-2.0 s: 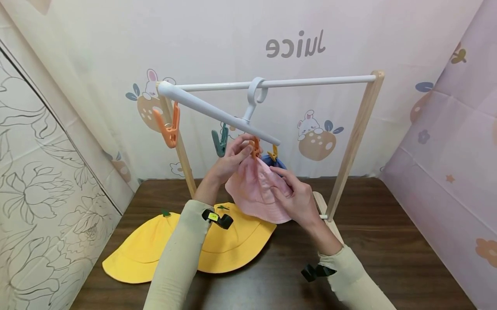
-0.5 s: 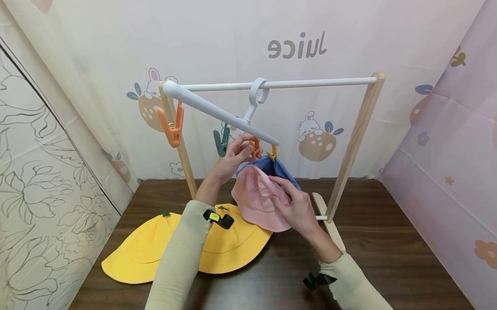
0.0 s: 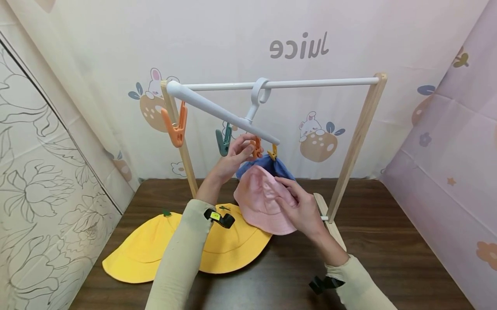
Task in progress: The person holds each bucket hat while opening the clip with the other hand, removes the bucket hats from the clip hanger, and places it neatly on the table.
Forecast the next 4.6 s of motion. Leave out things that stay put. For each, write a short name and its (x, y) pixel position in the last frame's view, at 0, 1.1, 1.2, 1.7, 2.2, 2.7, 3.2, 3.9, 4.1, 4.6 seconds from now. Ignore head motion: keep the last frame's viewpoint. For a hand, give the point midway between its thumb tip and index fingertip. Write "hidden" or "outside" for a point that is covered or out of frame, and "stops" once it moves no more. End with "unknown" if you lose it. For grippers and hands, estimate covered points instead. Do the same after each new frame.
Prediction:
pink bucket hat: (266, 201) (277, 204) (278, 205) (283, 205) (284, 206) (287, 209) (292, 214) (298, 220) (300, 225) (300, 231)
right hand: (284, 190) (302, 191) (303, 193) (309, 192) (311, 192) (315, 194) (320, 198) (328, 202) (328, 206) (329, 210)

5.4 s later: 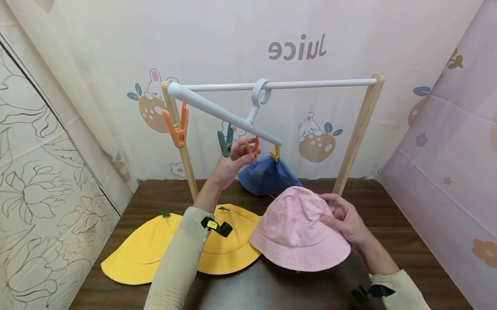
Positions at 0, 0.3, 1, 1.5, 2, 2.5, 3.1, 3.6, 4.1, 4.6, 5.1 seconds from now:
left hand: (264, 146) (264, 147) (265, 148) (265, 151) (267, 157) stops
right hand: (327, 210) (328, 209) (329, 210) (329, 211) (329, 213) (328, 216) (330, 217) (330, 217) (328, 215) (325, 206) (321, 199)

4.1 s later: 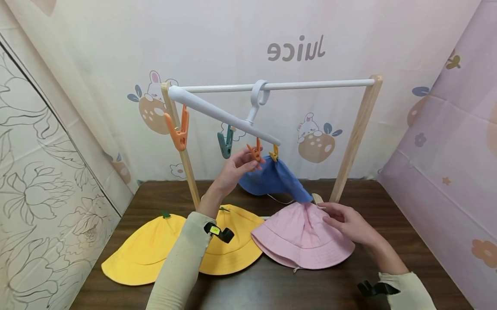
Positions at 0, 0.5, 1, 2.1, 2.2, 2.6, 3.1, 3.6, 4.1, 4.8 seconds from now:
right hand: (328, 215) (325, 206) (321, 199) (311, 186) (310, 184) (307, 181) (303, 177) (299, 173) (297, 172) (294, 169)

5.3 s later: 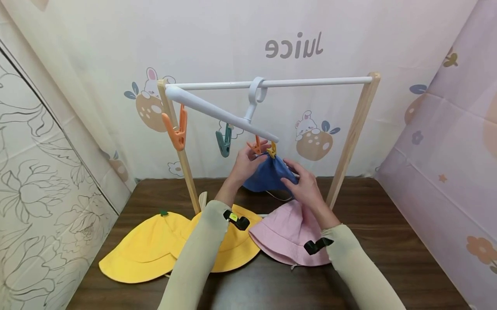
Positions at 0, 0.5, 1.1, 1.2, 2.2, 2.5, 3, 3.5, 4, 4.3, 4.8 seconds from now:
blue bucket hat: (269, 174) (270, 175) (269, 178) (269, 178) (268, 180) (268, 181) stops
right hand: (291, 169) (291, 170) (291, 171) (291, 172) (289, 174) (289, 175) (289, 178) stops

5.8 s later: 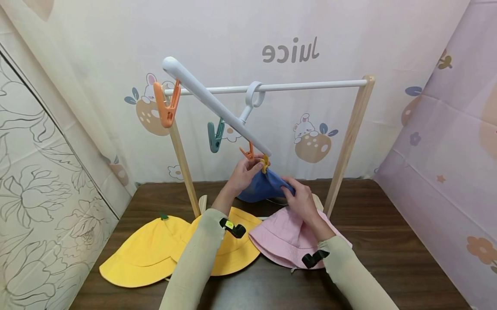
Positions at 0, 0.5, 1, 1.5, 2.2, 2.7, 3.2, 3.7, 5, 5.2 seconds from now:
right hand: (288, 184) (288, 184) (288, 187) (287, 189) (288, 192) stops

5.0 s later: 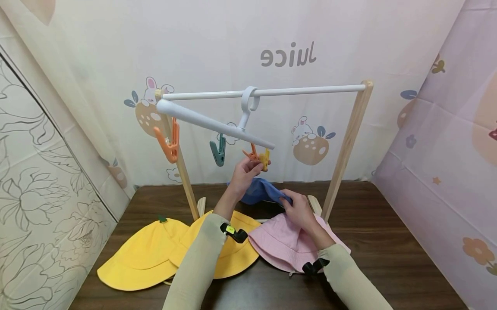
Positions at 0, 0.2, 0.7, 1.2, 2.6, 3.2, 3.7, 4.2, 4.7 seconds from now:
white clip hanger with colored clips: (238, 133) (237, 136) (235, 136) (236, 135) (251, 130) stops
left hand: (271, 161) (272, 163) (273, 163) (274, 161) (271, 166) (266, 171) (258, 178) (250, 184) (245, 184)
right hand: (286, 198) (286, 198) (286, 197) (287, 197) (287, 197) (289, 194) (290, 191) (295, 188) (302, 182)

